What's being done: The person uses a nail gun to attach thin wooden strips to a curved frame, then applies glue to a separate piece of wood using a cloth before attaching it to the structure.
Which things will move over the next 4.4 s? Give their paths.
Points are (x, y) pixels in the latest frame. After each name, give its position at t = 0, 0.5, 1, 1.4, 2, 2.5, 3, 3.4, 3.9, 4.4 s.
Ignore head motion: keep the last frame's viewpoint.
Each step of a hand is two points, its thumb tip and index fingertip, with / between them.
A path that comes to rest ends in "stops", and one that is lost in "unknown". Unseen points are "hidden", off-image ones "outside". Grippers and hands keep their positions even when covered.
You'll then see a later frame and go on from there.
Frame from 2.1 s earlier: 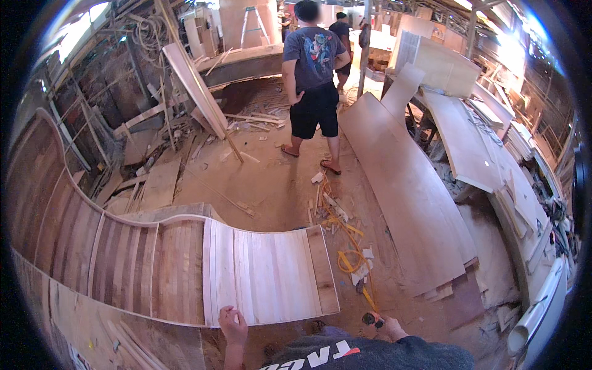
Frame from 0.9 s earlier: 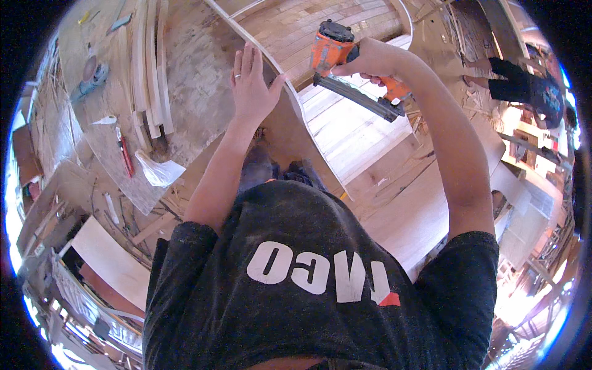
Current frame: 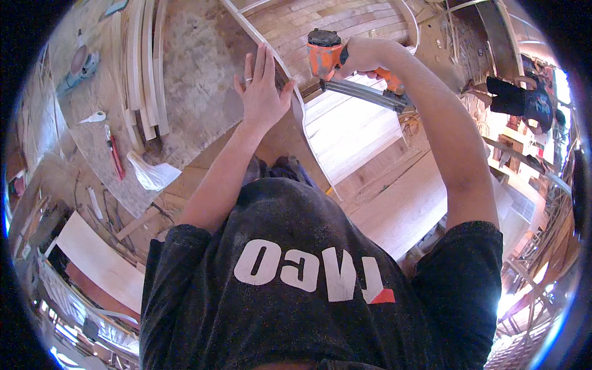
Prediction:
orange nail gun: (338, 63) (397, 140) (382, 220) (357, 192) (228, 129) (209, 90) stops
thin pale wooden strip: (134, 55) (134, 55) (134, 55) (134, 55) (134, 55) (134, 55) (134, 55) (120, 66) (117, 83) (153, 123)
left hand: (293, 80)/(269, 48) (282, 78)/(263, 45) (278, 99)/(268, 66) (255, 153)/(246, 131) (138, 216)/(120, 209) (121, 165)/(116, 158) (143, 106)/(140, 110) (128, 123)/(133, 113) (137, 155)/(142, 143) (141, 165)/(155, 143)
right hand: (342, 78)/(358, 74) (387, 156)/(398, 154) (372, 224)/(372, 223) (350, 201)/(354, 191) (232, 143)/(238, 109) (112, 195)/(101, 178) unknown

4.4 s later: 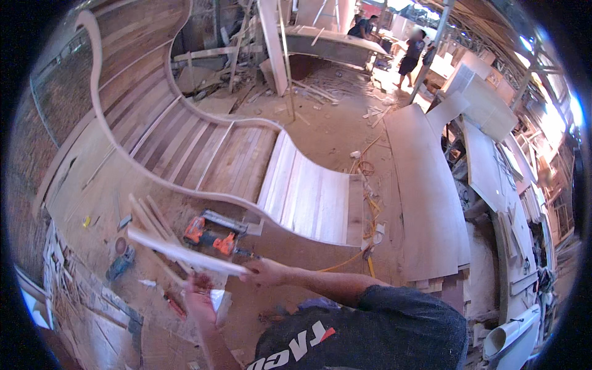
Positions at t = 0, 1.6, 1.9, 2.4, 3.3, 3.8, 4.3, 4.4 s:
thin pale wooden strip: (188, 255) (228, 304) (236, 300) (257, 286) (311, 295) (309, 296) (319, 293) (319, 293)
left hand: (191, 284)/(195, 273) (162, 298)/(171, 290) (169, 291)/(178, 284) (186, 270)/(196, 263) (308, 296)/(308, 299) (306, 298)/(308, 301) (316, 296)/(317, 301) (316, 296)/(317, 301)
right hand: (240, 276)/(247, 275) (325, 311)/(311, 309) (333, 310)/(321, 309) (349, 303)/(340, 303) (341, 291)/(343, 272) (342, 288)/(341, 272) (354, 289)/(354, 277) (355, 289)/(355, 278)

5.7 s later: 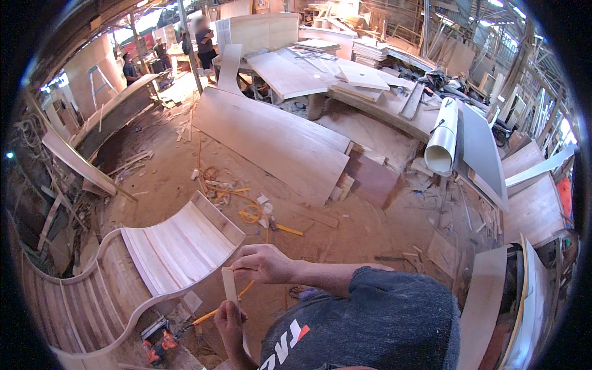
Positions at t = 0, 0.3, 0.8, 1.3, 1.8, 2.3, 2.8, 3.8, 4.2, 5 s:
thin pale wooden strip: (231, 298) (234, 303) (231, 308) (231, 307) (218, 307) (219, 308) (218, 312) (215, 317) stops
left hand: (228, 302)/(240, 304) (230, 305)/(243, 305) (229, 310)/(242, 309) (229, 310)/(240, 309) (217, 311)/(228, 312) (215, 315)/(224, 307) (214, 317)/(220, 308) (210, 322)/(219, 315) stops
right hand: (239, 276)/(236, 270) (242, 282)/(234, 272) (239, 283)/(230, 279) (239, 283)/(241, 277) (243, 285)/(241, 282) (239, 284)/(238, 282) (239, 286)/(237, 283) (237, 294)/(236, 290) stops

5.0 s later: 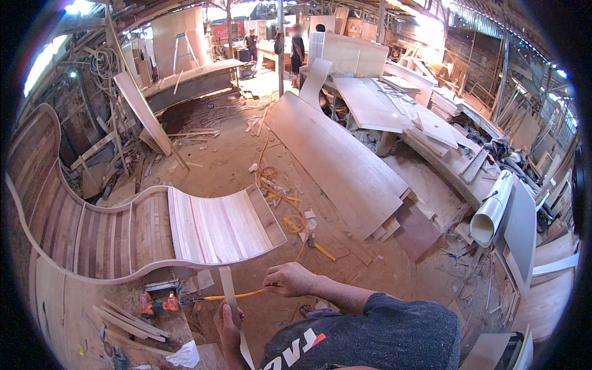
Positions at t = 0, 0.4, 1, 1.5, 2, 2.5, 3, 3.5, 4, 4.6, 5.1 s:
thin pale wooden strip: (231, 302) (229, 303) (205, 342) outside outside outside outside outside outside outside outside
crumpled white glue cloth: (184, 355) (184, 355) (184, 355) (184, 355) outside outside outside outside outside outside outside
left hand: (225, 305)/(236, 303) (222, 305)/(235, 307) (191, 337)/(197, 332) outside outside outside outside outside outside outside outside
right hand: (268, 290)/(269, 287) (267, 290)/(269, 287) (257, 301)/(253, 298) (189, 336)/(189, 331) (185, 359)/(179, 348) (161, 349)/(161, 346) (165, 362)/(166, 358) (175, 359)/(173, 352) (153, 367)/(152, 359) outside/(165, 369) outside

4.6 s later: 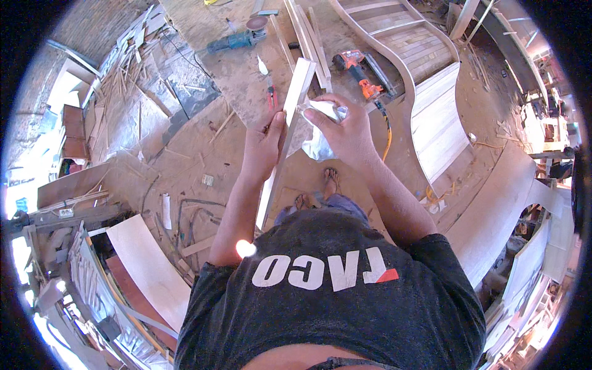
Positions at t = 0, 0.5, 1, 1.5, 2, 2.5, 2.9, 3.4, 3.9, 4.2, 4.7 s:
orange nail gun: (358, 73) (358, 73) (358, 73) (358, 73) (358, 73) (358, 73) (358, 73) (360, 66) (364, 83) (424, 150) (492, 166)
thin pale wooden strip: (285, 134) (287, 113) (272, 103) (250, 96) (211, 121) (230, 123) (212, 135) (164, 210) (194, 169) (218, 141) (414, 44)
crumpled white glue cloth: (321, 129) (313, 146) (307, 165) (313, 174) (330, 159) (324, 154) (318, 154) (298, 129) stops
left hand: (282, 116)/(291, 113) (279, 90)/(292, 94) (243, 48)/(259, 50) (198, 38)/(210, 38) (153, 112)/(159, 112) (175, 116)/(177, 117) (169, 130)/(173, 127) (205, 134)/(206, 132) (221, 121)/(219, 117) (214, 88)/(214, 81) (418, 36)/(416, 32)
right hand: (309, 114)/(316, 105) (301, 139)/(306, 128) (297, 161)/(302, 150) (303, 172)/(305, 159) (322, 148)/(320, 142) (311, 142)/(311, 135) (307, 135)/(311, 130) (358, 85)/(361, 81) (373, 107)/(381, 92) (424, 170)/(430, 156) (489, 181)/(494, 175)

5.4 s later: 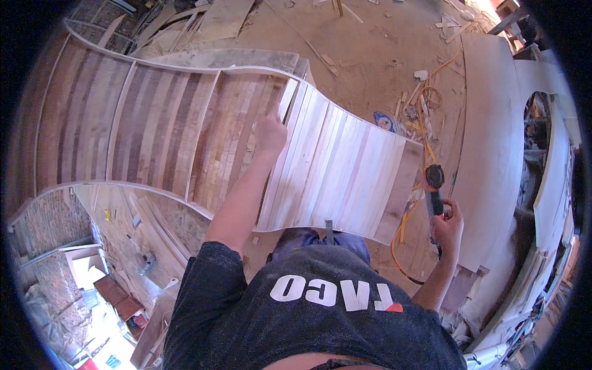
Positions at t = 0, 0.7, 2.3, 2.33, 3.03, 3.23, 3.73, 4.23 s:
orange nail gun: (435, 194) (434, 182) (391, 42) (388, 43) (330, 48) (324, 50) stops
left hand: (278, 117)/(277, 103) (283, 115)/(280, 103) (297, 99)/(290, 105) stops
right hand: (438, 218)/(442, 202) (437, 208)/(441, 192) (388, 46)/(395, 41) (385, 45)/(393, 41) (333, 63)/(341, 58) (328, 68)/(339, 63) stops

